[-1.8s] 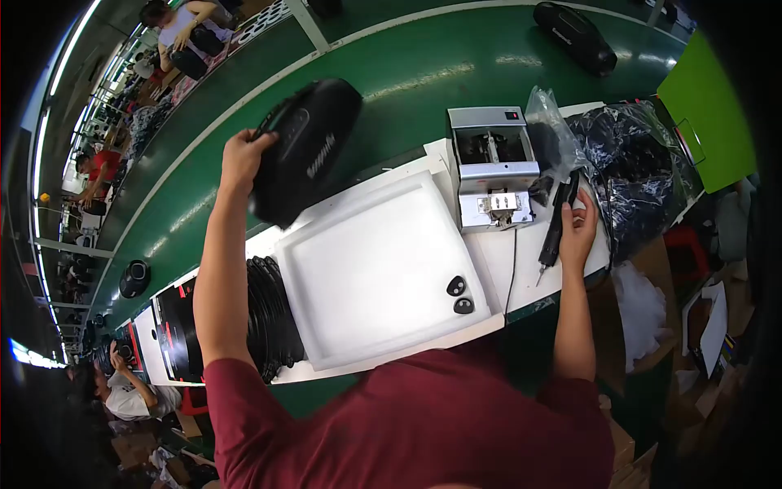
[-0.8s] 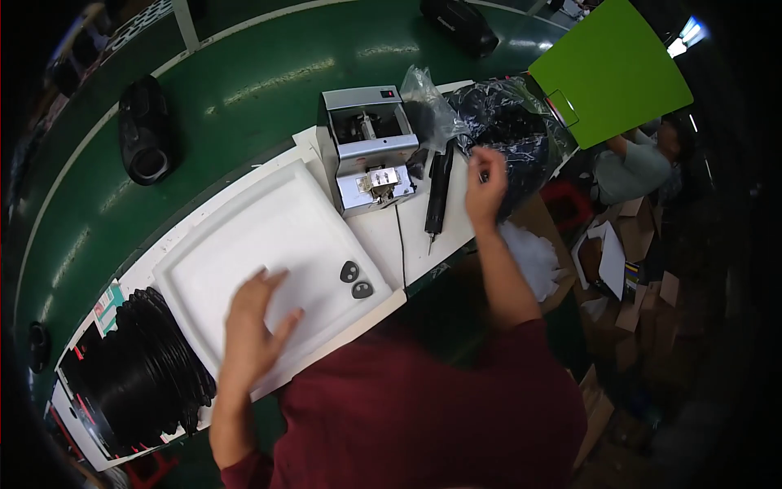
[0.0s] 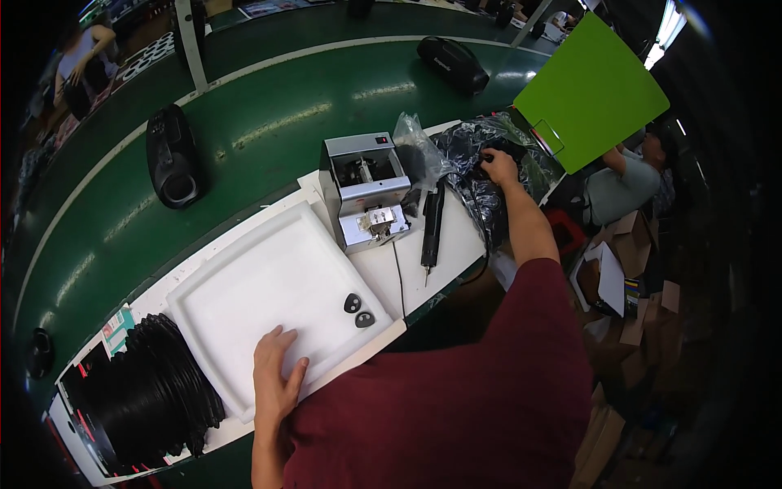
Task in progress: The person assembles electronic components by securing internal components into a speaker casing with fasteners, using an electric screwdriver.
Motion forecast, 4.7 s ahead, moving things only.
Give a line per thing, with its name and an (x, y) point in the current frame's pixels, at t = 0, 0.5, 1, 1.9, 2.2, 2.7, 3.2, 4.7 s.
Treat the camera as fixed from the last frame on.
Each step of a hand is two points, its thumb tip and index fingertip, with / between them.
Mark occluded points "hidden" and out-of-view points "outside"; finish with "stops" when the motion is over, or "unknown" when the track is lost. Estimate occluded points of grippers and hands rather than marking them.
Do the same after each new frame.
handful of black plastic caps: hidden (508, 150) (372, 213) (289, 360) (286, 363) (285, 358) (285, 359) (290, 352)
handful of black plastic caps: hidden hidden hidden hidden hidden hidden (486, 154) (328, 336)
left hand: (304, 364)/(292, 337) (303, 362)/(291, 337) (245, 351)/(244, 332) (301, 373)/(283, 340) (299, 376)/(286, 346) (297, 368)/(282, 341) (295, 372)/(282, 345) (301, 364)/(286, 334)
right hand: (481, 165)/(484, 152) (503, 145)/(503, 141) (380, 232)/(374, 226) (358, 317)/(340, 293) (493, 156)/(497, 152) (474, 165)/(481, 143) (478, 161)/(481, 150) (347, 346)/(310, 327)

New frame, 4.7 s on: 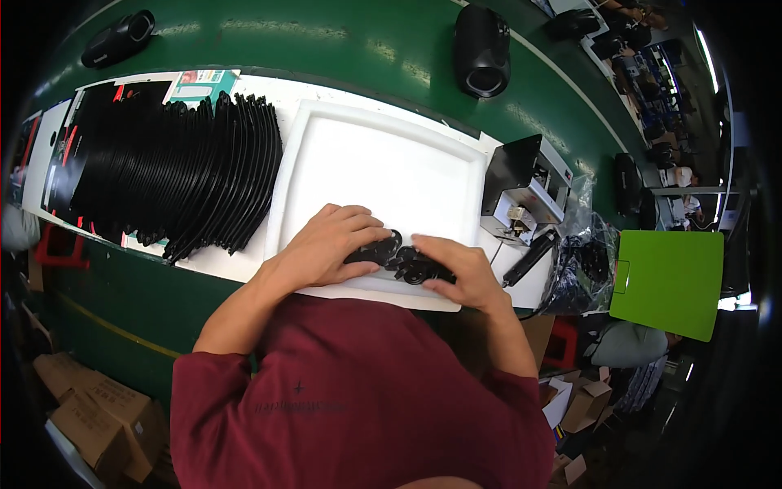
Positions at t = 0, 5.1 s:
handful of black plastic caps: (375, 249) (350, 251)
handful of black plastic caps: (419, 265) (404, 261)
left hand: (374, 267)/(387, 232) (245, 295)/(243, 285)
right hand: (423, 286)/(415, 246) (438, 241)/(450, 215)

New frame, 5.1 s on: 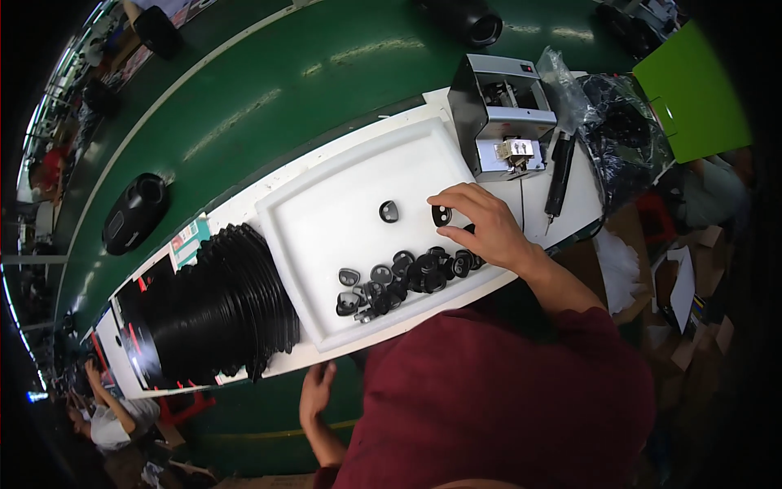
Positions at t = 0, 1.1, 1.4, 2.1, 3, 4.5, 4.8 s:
black portable speaker: (134, 213) (134, 213) (134, 213) (149, 201) (161, 204) (181, 175) (323, 202)
small black plastic cap: (389, 211) (364, 241) (342, 313) (302, 384) (121, 237) (111, 227) (228, 231)
small black plastic cap: (441, 214) (442, 201) (244, 186) (159, 158) (186, 166) (251, 107) (440, 135)
left hand: (331, 367)/(328, 358) (365, 254)/(369, 238) (343, 320)/(336, 304) (302, 387)/(293, 381) (118, 235)/(117, 233) (113, 236)/(115, 226) (223, 244)/(223, 223)
right hand: (444, 234)/(436, 204) (445, 203)/(433, 191) (242, 187)/(240, 179) (153, 157)/(160, 153) (183, 169)/(195, 160) (244, 112)/(259, 106) (433, 133)/(435, 136)

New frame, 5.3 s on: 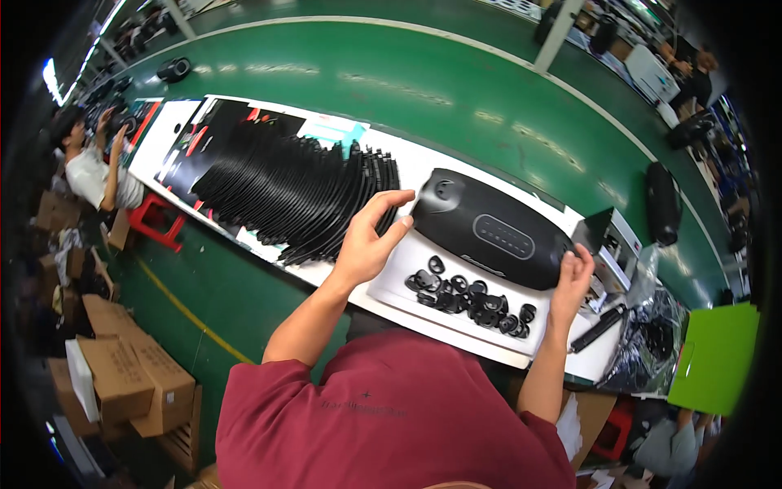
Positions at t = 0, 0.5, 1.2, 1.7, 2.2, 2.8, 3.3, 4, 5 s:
black portable speaker: (492, 229) (495, 223) (529, 230) (507, 217) (508, 220) (528, 226) (535, 235) stops
black electric screwdriver: (598, 329) (598, 329) (598, 329) (598, 329) (598, 329) (597, 327) (627, 379) (638, 291) (647, 243)
curved black handle strip: hidden hidden (511, 221) (501, 220) (495, 218) (510, 219) stops
left hand: (406, 218)/(410, 196) (315, 202)/(309, 179) (501, 214)/(523, 211) (513, 241)/(534, 212) (507, 257)/(531, 223) (507, 256)/(533, 224) (498, 252)/(525, 219) (501, 253)/(526, 218) unknown
right hand: (569, 255)/(573, 248) (560, 255)/(568, 244) (556, 251)/(562, 242) (561, 255)/(565, 239) (561, 251)/(561, 238) (596, 322)/(612, 327) (626, 381)/(638, 367) (643, 310)/(632, 271) (665, 280)/(629, 210)

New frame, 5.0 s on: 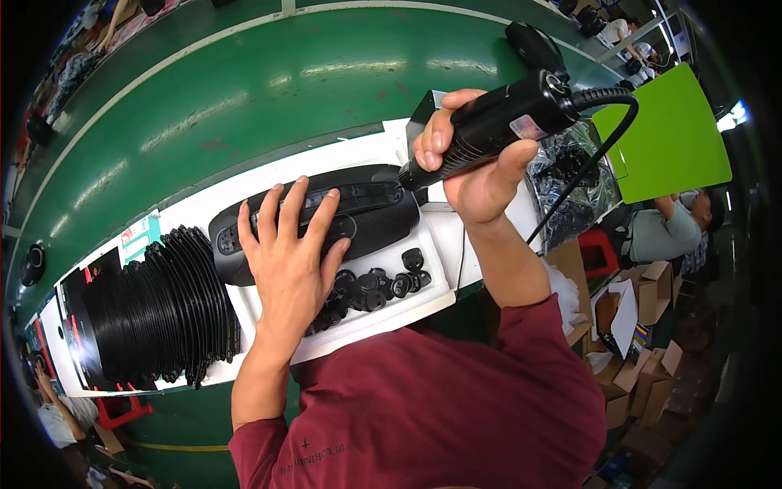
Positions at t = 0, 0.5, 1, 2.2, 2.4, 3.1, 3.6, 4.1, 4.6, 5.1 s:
black portable speaker: (321, 222) (319, 222) (323, 222) hidden hidden (319, 223) (320, 222) (302, 227) (261, 252) (285, 236)
black electric screwdriver: (489, 126) (479, 124) (528, 168) (507, 135) (499, 134) (533, 154) (514, 159) (493, 185) (103, 276) (101, 265)
curved black handle strip: (320, 203) (319, 203) (322, 201) hidden hidden (317, 204) (319, 201) (300, 214) (242, 235) (266, 218)
right hand: (549, 161)/(438, 96) (518, 159)/(416, 110) (560, 184)/(499, 140) (588, 174)/(445, 110) (573, 172)/(434, 114) (599, 185)/(483, 97) (543, 173)/(485, 146) (675, 243)/(539, 92) (148, 255)/(133, 208) (142, 211)/(139, 220)

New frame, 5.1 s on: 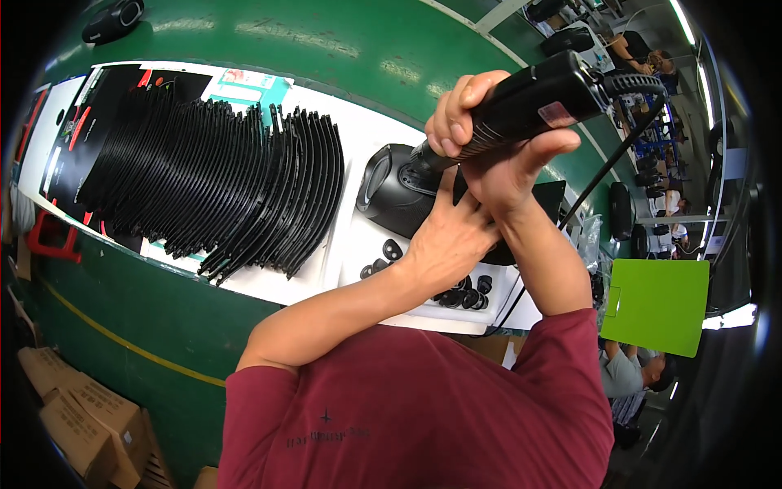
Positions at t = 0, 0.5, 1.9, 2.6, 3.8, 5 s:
black portable speaker: (434, 204) (463, 211) (444, 205) (438, 205) (473, 216) (429, 37)
black electric screwdriver: (513, 110) (640, 246) (600, 181) (513, 131) (533, 287) (527, 287)
curved black handle strip: (428, 178) (470, 197) (434, 182) (435, 176) (489, 203) (430, 17)
left hand: (492, 235)/(510, 211) (488, 243)/(514, 211) (489, 239)/(515, 203) (502, 225)/(522, 182) (471, 209)/(478, 180) (420, 38)/outside
right hand: (597, 158)/(457, 96) (672, 318)/(677, 208) (658, 263)/(576, 109) (589, 179)/(456, 108) (541, 274)/(546, 272) (545, 286)/(544, 282)

